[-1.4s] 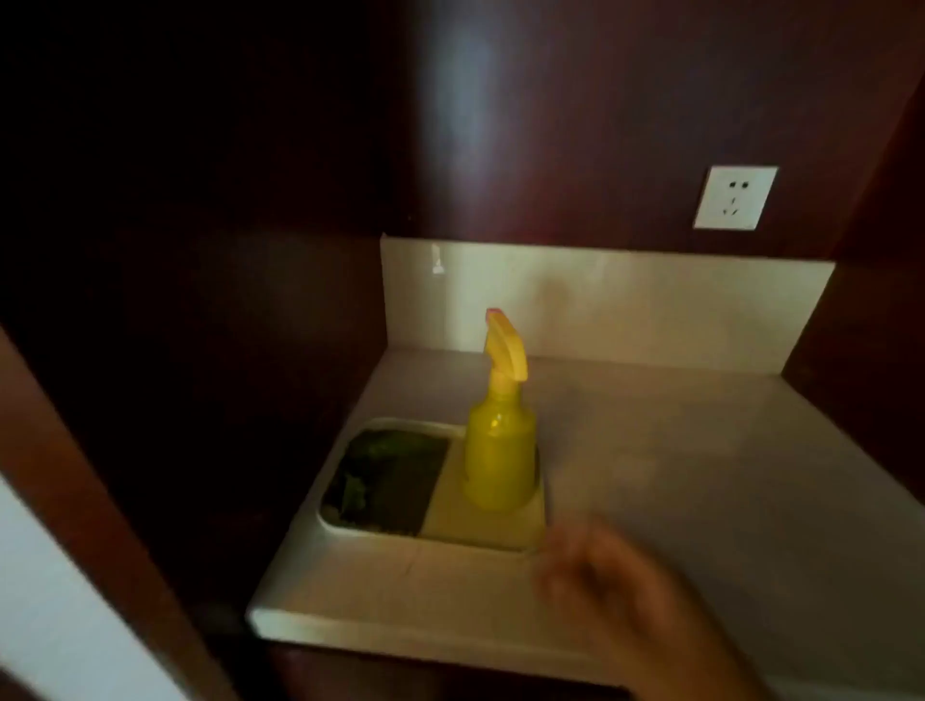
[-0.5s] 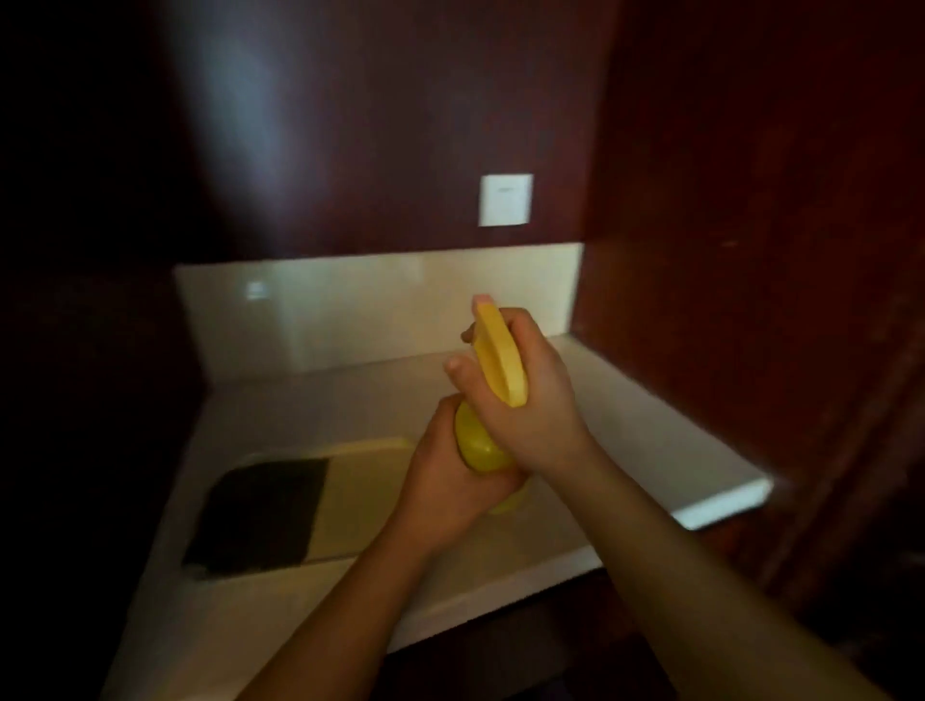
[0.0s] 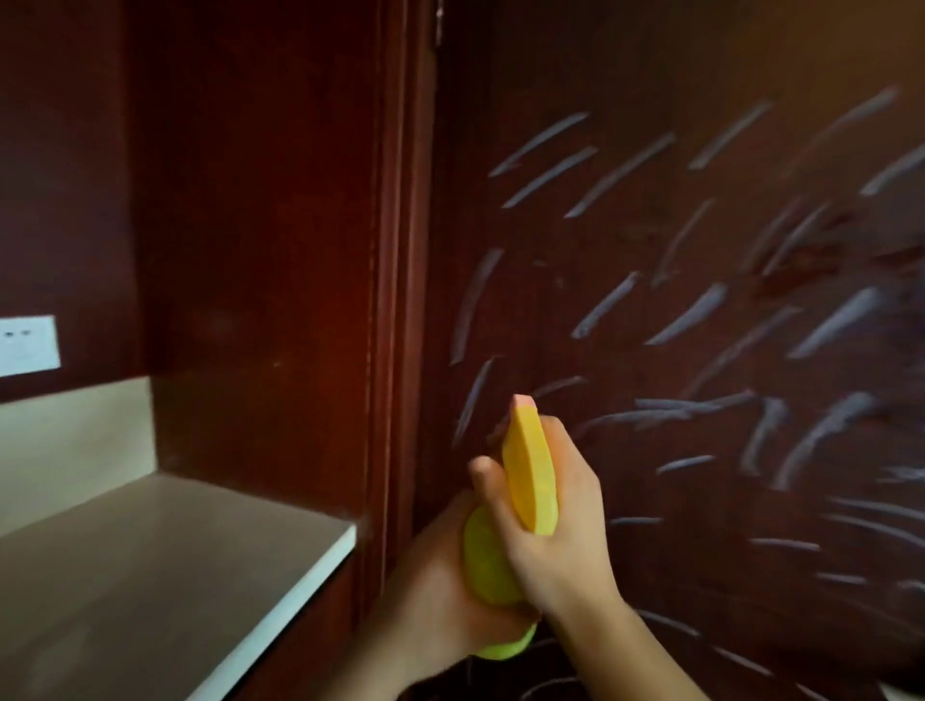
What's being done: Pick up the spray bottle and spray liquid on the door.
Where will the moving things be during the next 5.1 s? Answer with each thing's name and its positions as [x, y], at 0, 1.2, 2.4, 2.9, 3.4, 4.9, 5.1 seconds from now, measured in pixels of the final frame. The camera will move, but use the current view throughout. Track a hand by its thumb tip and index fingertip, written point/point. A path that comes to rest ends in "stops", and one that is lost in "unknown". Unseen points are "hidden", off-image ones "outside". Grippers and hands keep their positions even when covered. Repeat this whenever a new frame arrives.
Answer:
yellow-green spray bottle: [510, 535] outside outside outside outside outside outside
left hand: [533, 604]/[505, 508] outside outside outside/[666, 650] outside outside outside
right hand: [476, 463]/[505, 464] outside outside [671, 669]/[684, 657] outside outside outside

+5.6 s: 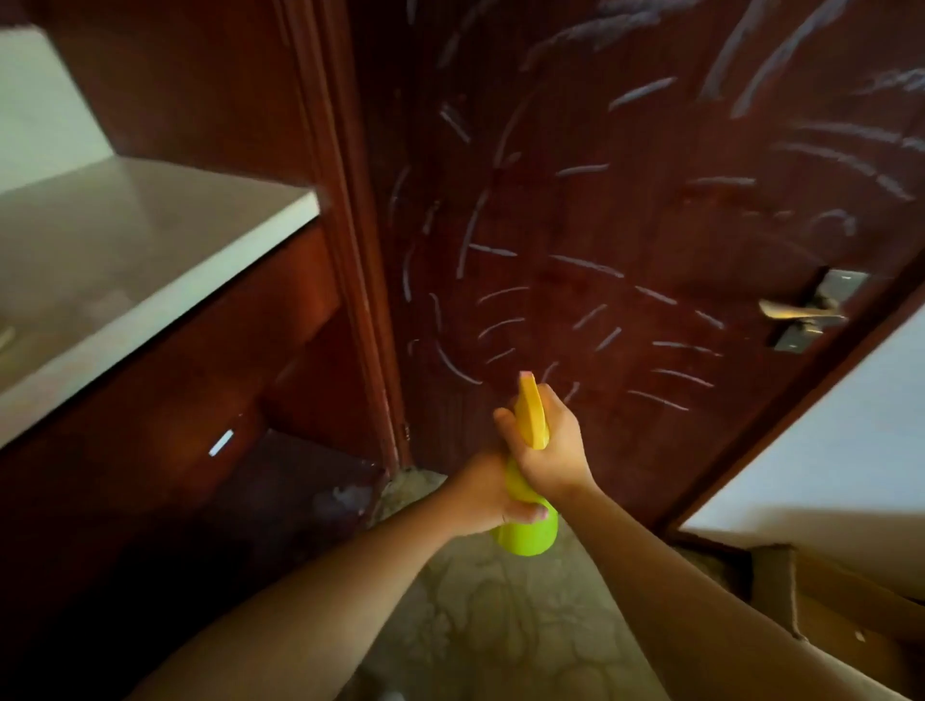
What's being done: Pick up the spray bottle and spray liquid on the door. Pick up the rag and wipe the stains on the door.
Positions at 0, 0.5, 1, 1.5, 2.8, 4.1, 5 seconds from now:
yellow-green spray bottle: [528, 473] [445, 528] [573, 549] [744, 622] [106, 147] [70, 168] hidden
left hand: [558, 509]/[544, 454] [474, 554]/[465, 501] [599, 586]/[590, 528] [768, 681]/[758, 591] [170, 170]/[114, 141] outside outside
right hand: [498, 412]/[517, 418] [408, 465]/[430, 472] [553, 470]/[572, 488] [742, 521]/[751, 538] [48, 106]/[55, 80] outside outside

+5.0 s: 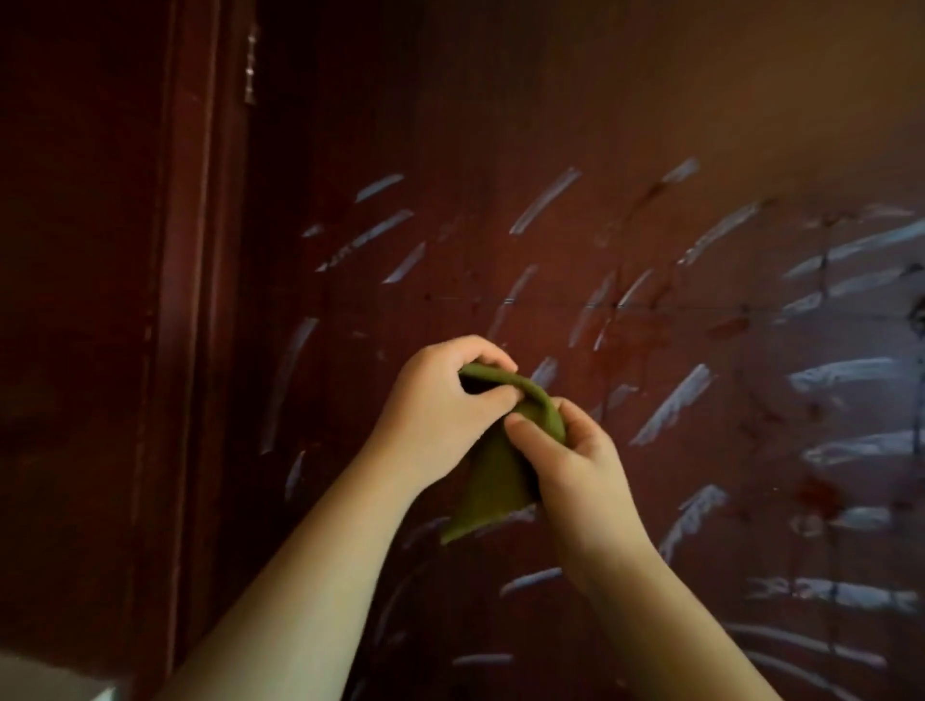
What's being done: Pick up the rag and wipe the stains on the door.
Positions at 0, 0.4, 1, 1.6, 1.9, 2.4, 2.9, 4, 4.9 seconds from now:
green rag: [503, 455] [663, 256] [635, 257] [720, 186] [641, 263] [633, 263] [619, 277] [818, 295] [901, 351]
left hand: [512, 392]/[518, 378] [592, 288]/[574, 217] [606, 296]/[587, 214] [607, 296]/[590, 208] [601, 320]/[583, 223] [593, 345]/[577, 227] [575, 352]/[564, 232] [717, 294]/[672, 217] [670, 305]/[645, 247]
right hand: [501, 418]/[501, 423] [672, 243]/[678, 249] [643, 239]/[626, 229] [679, 189]/[712, 138] [617, 283]/[617, 227] [613, 281]/[614, 226] [602, 304]/[601, 248] [782, 306]/[803, 246] [855, 355]/[901, 312]

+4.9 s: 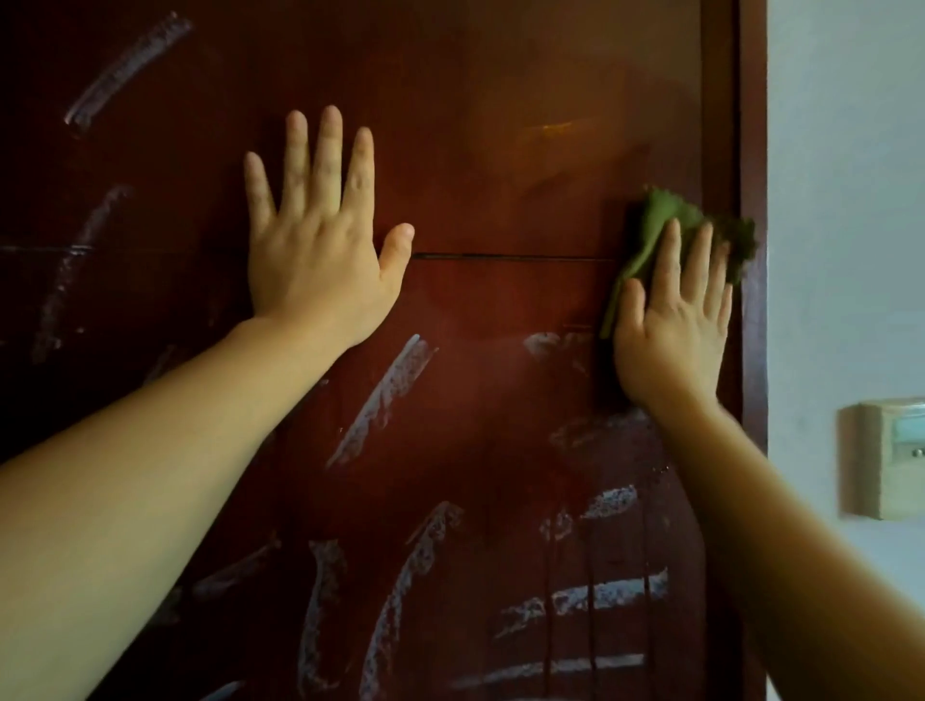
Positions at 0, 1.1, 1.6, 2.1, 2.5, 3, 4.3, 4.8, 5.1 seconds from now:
green rag: [676, 269] [364, 244] outside [201, 219] [244, 6] outside outside outside outside
left hand: [408, 216]/[360, 121] [395, 272]/[379, 197] [26, 235]/outside [248, 258]/[221, 162] [296, 58]/outside outside outside unknown
right hand: [633, 277]/[677, 221] [467, 255]/[498, 172] [383, 236]/[451, 159] [333, 186]/[397, 100] [341, 66]/outside [40, 14]/outside [25, 196]/[57, 93] [50, 204]/[62, 97] [100, 224]/[95, 122]

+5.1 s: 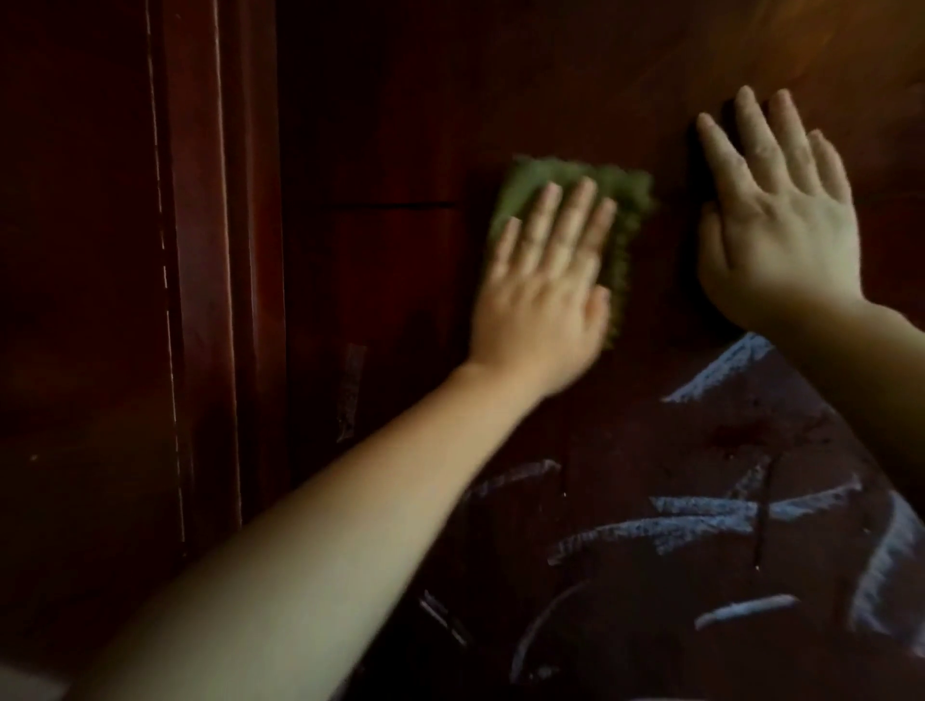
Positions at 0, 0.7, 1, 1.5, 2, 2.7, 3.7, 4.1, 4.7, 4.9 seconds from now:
green rag: [567, 246] [505, 374] [767, 296] [505, 318] [341, 368] [520, 456] [628, 584] [610, 572] [339, 627] [505, 649]
left hand: [595, 297]/[592, 212] [552, 408]/[525, 335] [807, 365]/[817, 279] [541, 364]/[526, 286] [377, 399]/[351, 334] [567, 497]/[538, 420] [647, 643]/[654, 562] [630, 633]/[632, 554] [386, 654]/[370, 639] outside/[530, 633]
right hand: [708, 203]/[720, 111] [761, 434]/[836, 369] [799, 430]/[857, 368] [714, 440]/[795, 376] [605, 389]/[666, 321] [746, 467]/[840, 401] [760, 541]/[827, 482] [709, 604]/[768, 557] [666, 622]/[715, 576] [663, 621]/[715, 574]

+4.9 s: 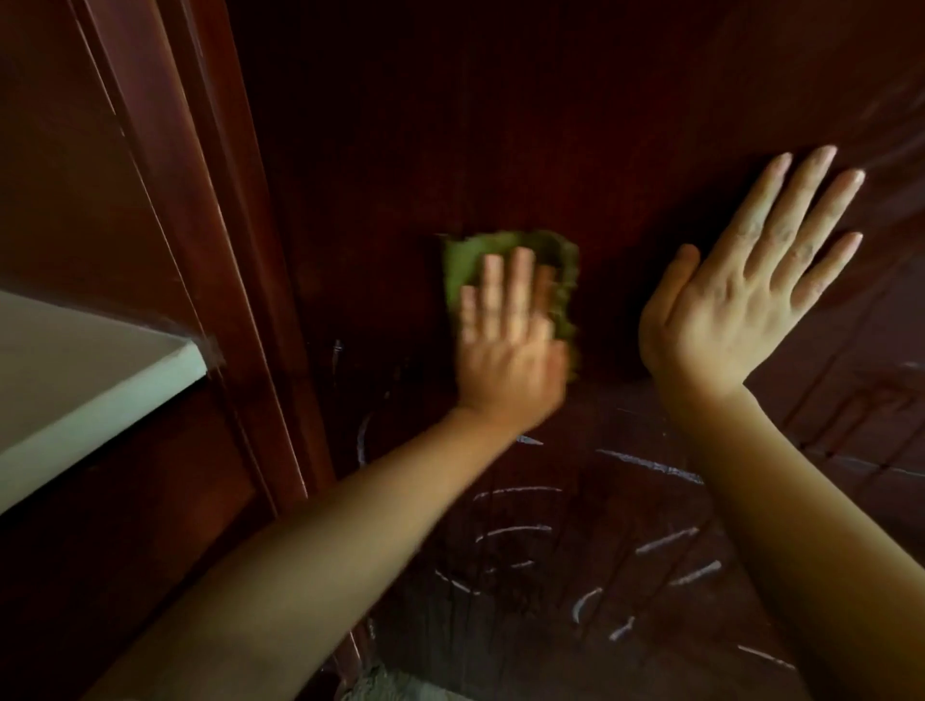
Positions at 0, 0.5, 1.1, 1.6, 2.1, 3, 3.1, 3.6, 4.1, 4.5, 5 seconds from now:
green rag: [510, 301] [432, 309] [669, 228] [914, 138] outside outside outside outside outside outside [687, 366]
left hand: [562, 347]/[539, 289] [457, 353]/[438, 325] [710, 283]/[717, 185] [831, 46]/outside outside outside outside outside outside outside outside
right hand: [705, 243]/[803, 165] [642, 309]/[706, 249] [719, 307]/[772, 241] [843, 184]/[896, 114] outside outside outside outside outside outside [668, 415]/[620, 358]

